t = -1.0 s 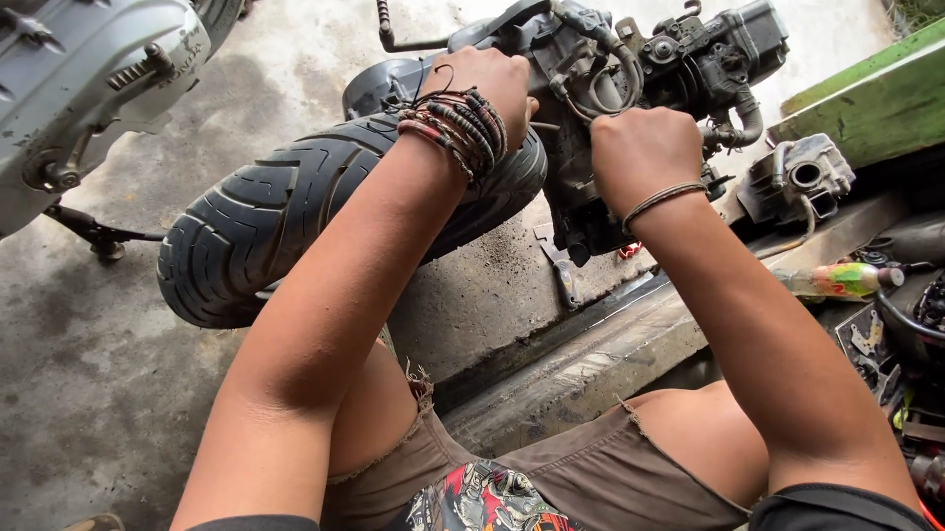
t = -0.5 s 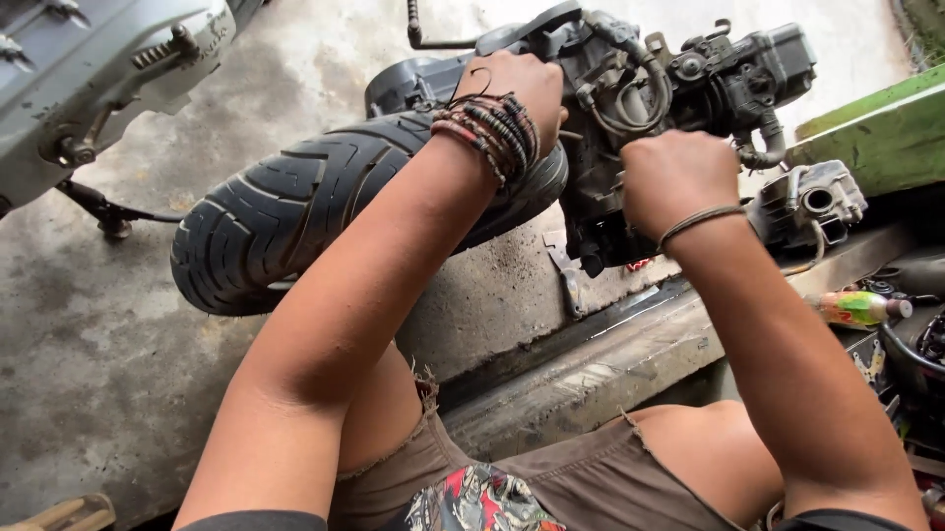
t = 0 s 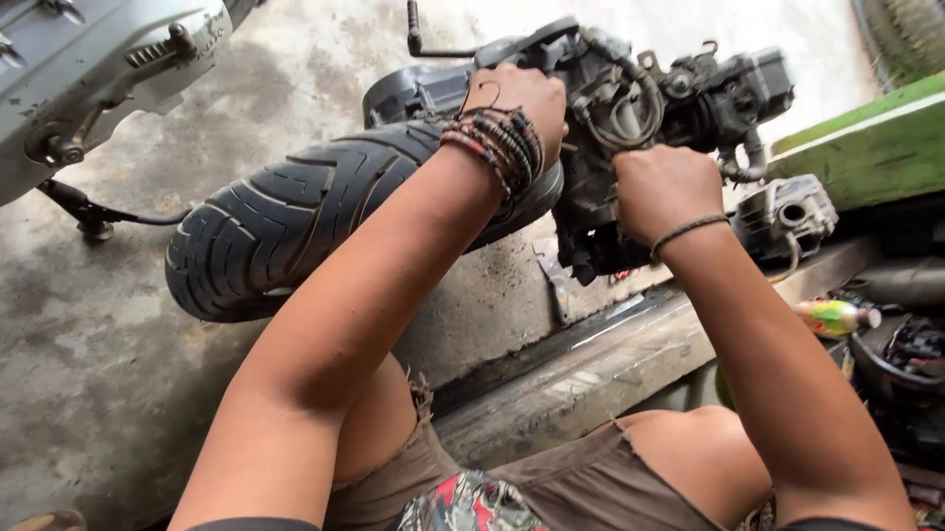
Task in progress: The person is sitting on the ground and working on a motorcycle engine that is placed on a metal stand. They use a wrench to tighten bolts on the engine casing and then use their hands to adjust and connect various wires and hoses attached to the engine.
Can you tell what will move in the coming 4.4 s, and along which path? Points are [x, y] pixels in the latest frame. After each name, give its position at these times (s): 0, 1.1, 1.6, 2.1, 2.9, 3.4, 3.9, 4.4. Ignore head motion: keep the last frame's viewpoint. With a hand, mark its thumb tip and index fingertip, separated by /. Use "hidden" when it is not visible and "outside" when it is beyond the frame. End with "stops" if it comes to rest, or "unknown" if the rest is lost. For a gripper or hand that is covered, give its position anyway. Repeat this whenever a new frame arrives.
motorcycle engine with attached rear wheel: [570, 152] [570, 152] [571, 152] [568, 149] [561, 145] [557, 144] [539, 138] [531, 129]
left hand: [564, 127]/[543, 110] [560, 124]/[539, 109] [557, 126]/[540, 110] [557, 120]/[538, 108] [564, 128]/[533, 111] [559, 128]/[533, 114] [556, 123]/[526, 103] [555, 121]/[525, 99]
right hand: [643, 190]/[634, 191] [640, 170]/[614, 176] [649, 170]/[627, 173] [646, 170]/[621, 174] [605, 170]/[605, 162] [637, 161]/[636, 161] [584, 140]/[583, 149] [575, 146]/[567, 161]

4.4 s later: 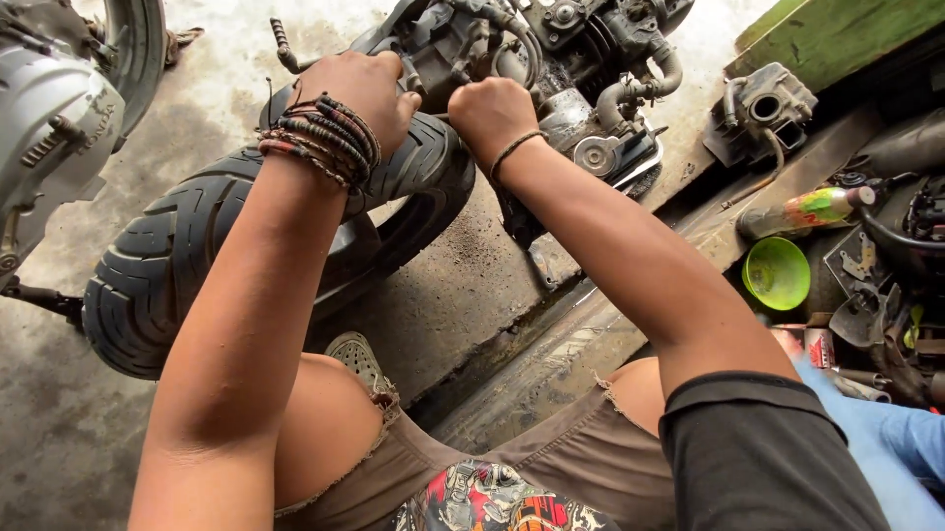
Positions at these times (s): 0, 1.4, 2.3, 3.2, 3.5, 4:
motorcycle engine with attached rear wheel: [440, 106] [458, 112] [478, 108] stops
thin metal rod tool: hidden [618, 191] [892, 184] [754, 224] [750, 233] [664, 318]
left hand: [420, 94]/[389, 81] [456, 68]/[460, 26] [822, 184]/[820, 172] [715, 192]/[715, 175] [725, 170]/[736, 162] [705, 263]/[722, 236]
right hand: [480, 111]/[478, 127] [677, 221]/[689, 229] [883, 246]/[841, 253] [753, 265]/[749, 256] [752, 278]/[752, 269] [681, 345]/[677, 344]

